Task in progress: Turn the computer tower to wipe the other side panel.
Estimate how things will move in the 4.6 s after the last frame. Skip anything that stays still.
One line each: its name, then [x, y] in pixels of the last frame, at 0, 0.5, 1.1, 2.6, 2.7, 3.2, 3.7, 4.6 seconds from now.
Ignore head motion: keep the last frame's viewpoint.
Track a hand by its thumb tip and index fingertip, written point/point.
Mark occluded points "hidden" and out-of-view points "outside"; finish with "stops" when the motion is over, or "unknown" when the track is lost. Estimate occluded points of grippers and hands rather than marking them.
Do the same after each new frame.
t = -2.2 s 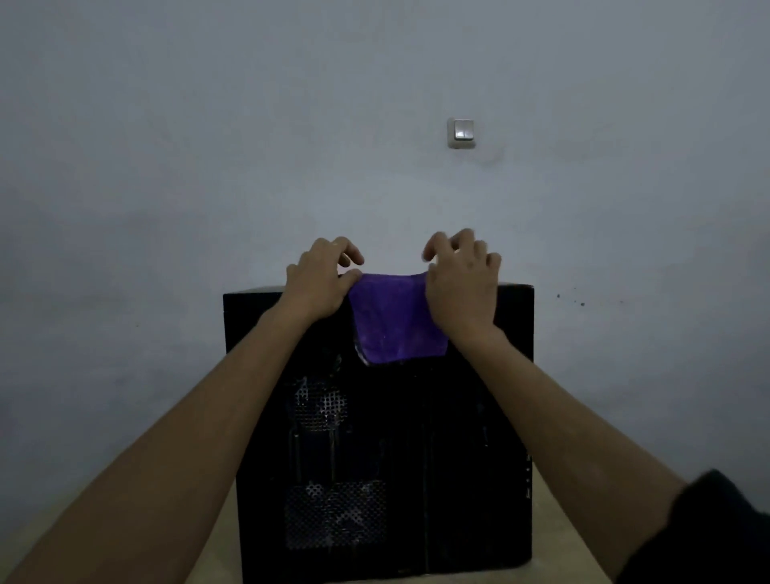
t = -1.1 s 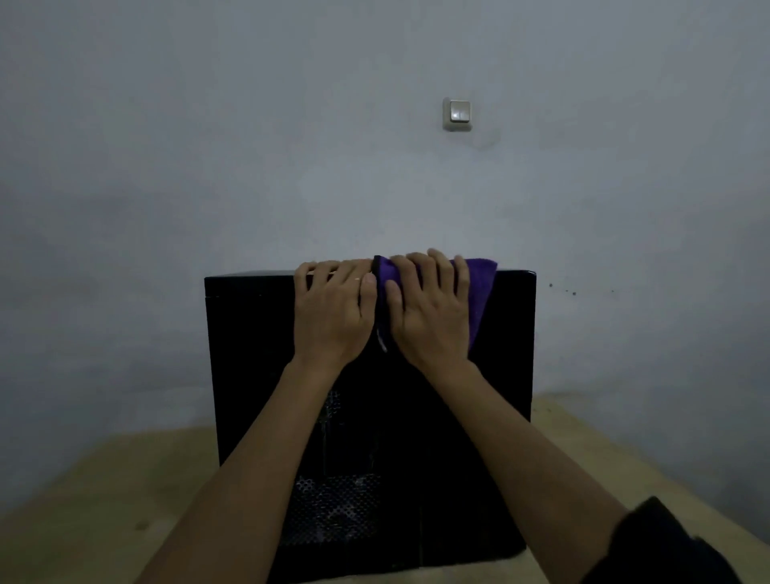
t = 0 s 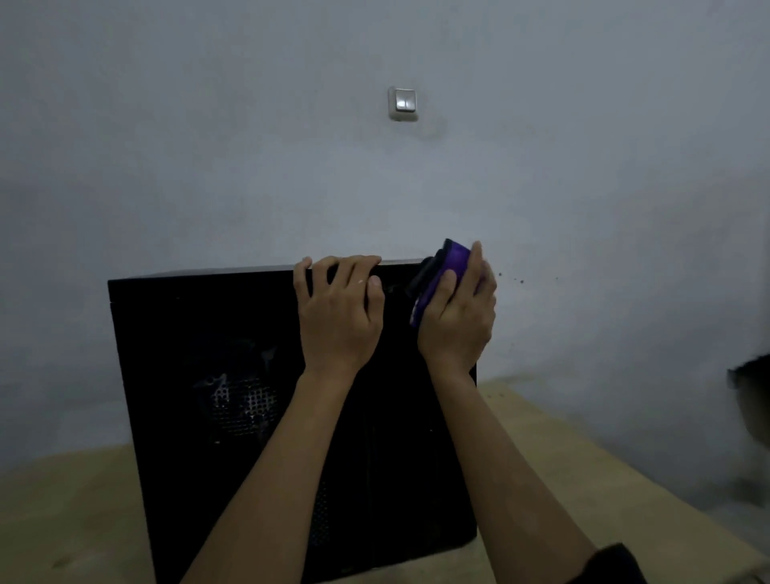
purple cleaning cloth: [450, 277] [461, 318] [462, 371] [457, 462] [458, 497] [464, 405] [463, 291] [378, 298]
left hand: [368, 275]/[371, 259] [377, 280]/[370, 262] [419, 287]/[408, 256] [424, 297]/[409, 261] [424, 297]/[411, 261] [415, 299]/[406, 258] [336, 284]/[329, 257] [323, 269]/[323, 258]
right hand: [454, 273]/[477, 248] [459, 293]/[497, 277] [468, 357]/[494, 338] [469, 457]/[481, 441] [460, 485]/[481, 468] [466, 378]/[495, 363] [438, 259]/[464, 231] [396, 261]/[378, 255]

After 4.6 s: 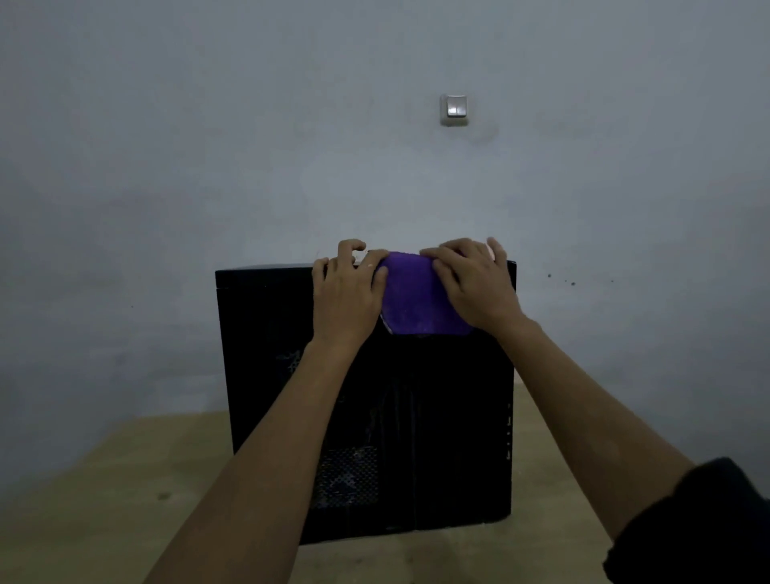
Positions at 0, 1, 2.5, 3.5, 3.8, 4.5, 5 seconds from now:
purple cleaning cloth: [423, 293] [370, 289] [272, 293] [238, 331] [237, 306] [242, 351] [248, 402]
left hand: [377, 266]/[376, 257] [372, 273]/[358, 264] [338, 266]/[336, 257] [222, 316]/[203, 298] [217, 290]/[201, 275] [223, 337]/[201, 318] [228, 385]/[209, 366]
right hand: [441, 261]/[425, 254] [453, 272]/[457, 254] [385, 264]/[396, 248] [374, 267]/[383, 261] stops

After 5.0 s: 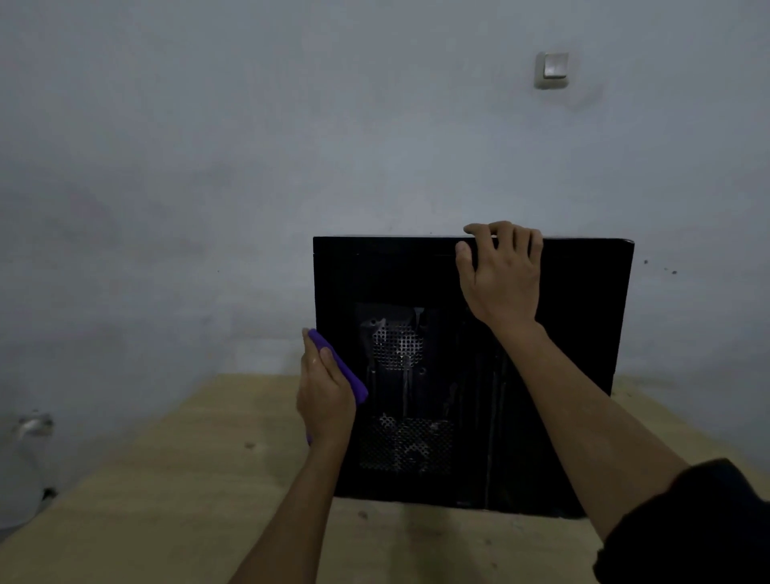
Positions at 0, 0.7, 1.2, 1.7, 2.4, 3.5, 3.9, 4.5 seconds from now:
purple cleaning cloth: [337, 368] [341, 434] [344, 435] [343, 449] [339, 481] [397, 340] [433, 308] [463, 272]
left hand: [321, 350]/[301, 330] [326, 410]/[308, 395] [329, 415]/[308, 399] [328, 423]/[309, 407] [329, 446]/[310, 431] [394, 282]/[383, 292] [412, 263]/[397, 249] [392, 259]/[382, 232]
right hand: [469, 242]/[478, 230] [465, 243]/[472, 230] [433, 275]/[446, 235] [390, 311]/[410, 265] [394, 313]/[411, 268] [416, 299]/[417, 307] [458, 261]/[459, 249] [442, 301]/[455, 255]

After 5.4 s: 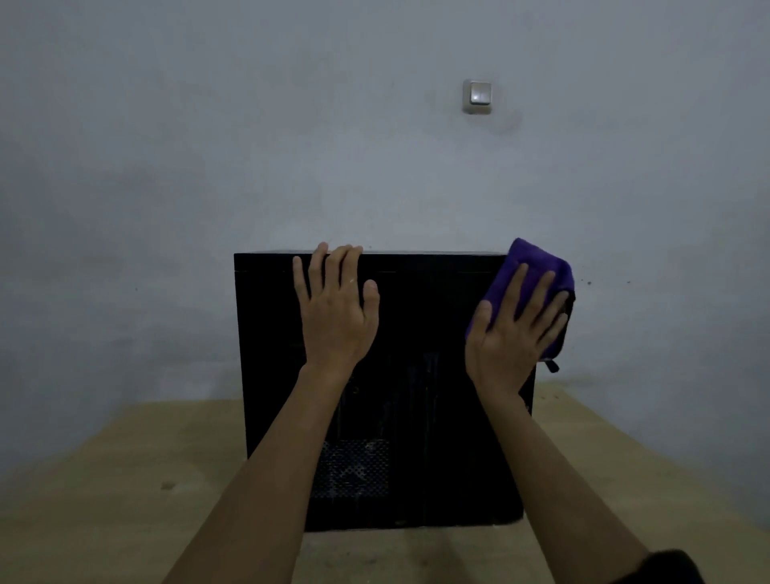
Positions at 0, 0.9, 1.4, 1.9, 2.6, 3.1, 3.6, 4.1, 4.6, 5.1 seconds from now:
purple cleaning cloth: [525, 296] [420, 300] [447, 332] [498, 377] [476, 401] [495, 432] [410, 446] [407, 470] [475, 500] [471, 517]
left hand: [366, 279]/[355, 250] [354, 279]/[350, 248] [360, 282]/[353, 247] [368, 286]/[354, 249] [369, 287]/[352, 248] [362, 296]/[349, 250] [333, 407]/[303, 364] [338, 406]/[306, 364] [339, 410]/[305, 366] [336, 415]/[295, 368]
right hand: [491, 302]/[530, 273] [389, 334]/[400, 288] [407, 351]/[435, 314] [458, 381]/[494, 354] [447, 406]/[486, 381] [470, 438]/[503, 412] [396, 473]/[404, 431] [370, 516]/[393, 452] [426, 511]/[489, 483] [442, 519]/[491, 495]

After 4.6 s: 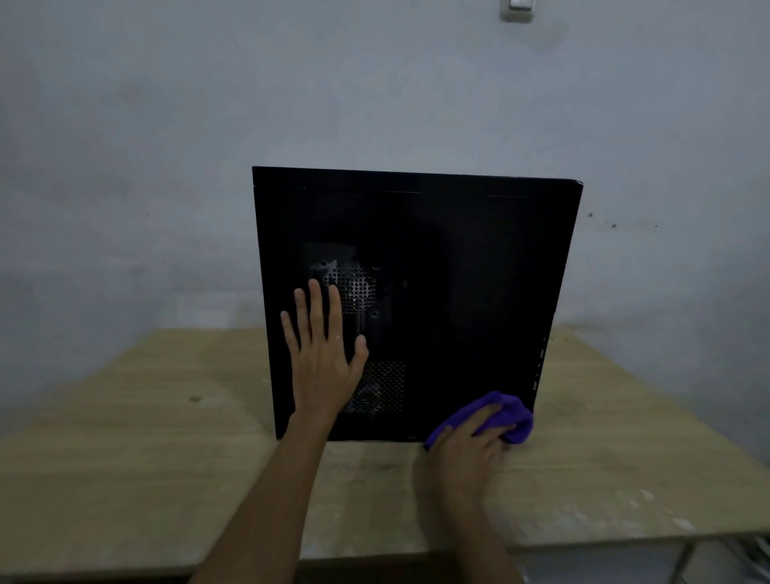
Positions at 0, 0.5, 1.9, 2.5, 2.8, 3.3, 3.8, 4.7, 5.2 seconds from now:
purple cleaning cloth: [485, 420] [479, 434] [382, 400] [357, 321] [329, 267] [328, 262] [330, 231] [321, 285] [335, 248]
left hand: [358, 333]/[326, 289] [356, 337]/[315, 291] [345, 353]/[348, 359] [337, 293]/[324, 313] [299, 230]/[283, 242] [340, 279]/[332, 239] [355, 242]/[325, 193] [340, 296]/[317, 255] [353, 262]/[331, 213]
right hand: [437, 428]/[500, 406] [452, 435]/[500, 417] [384, 380]/[384, 368] [386, 278]/[382, 271] [351, 231]/[360, 224] [360, 239]/[378, 225] [442, 219]/[468, 171] [451, 213]/[468, 168] [452, 212]/[469, 167]

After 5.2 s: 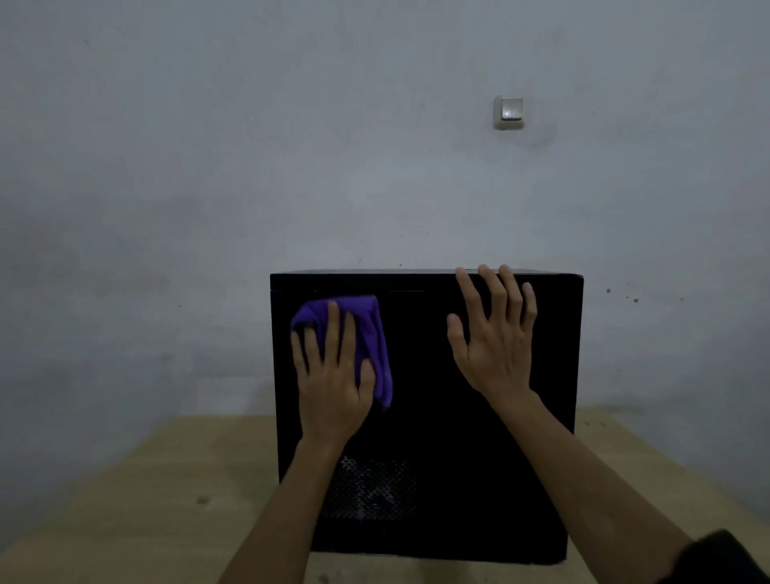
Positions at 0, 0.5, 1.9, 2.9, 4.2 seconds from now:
purple cleaning cloth: [344, 346] [371, 335] [339, 375] [335, 423] [350, 406]
left hand: [363, 359]/[340, 313] [390, 345]/[367, 301] [358, 388]/[331, 350] [355, 430]/[326, 396] [368, 422]/[345, 379]

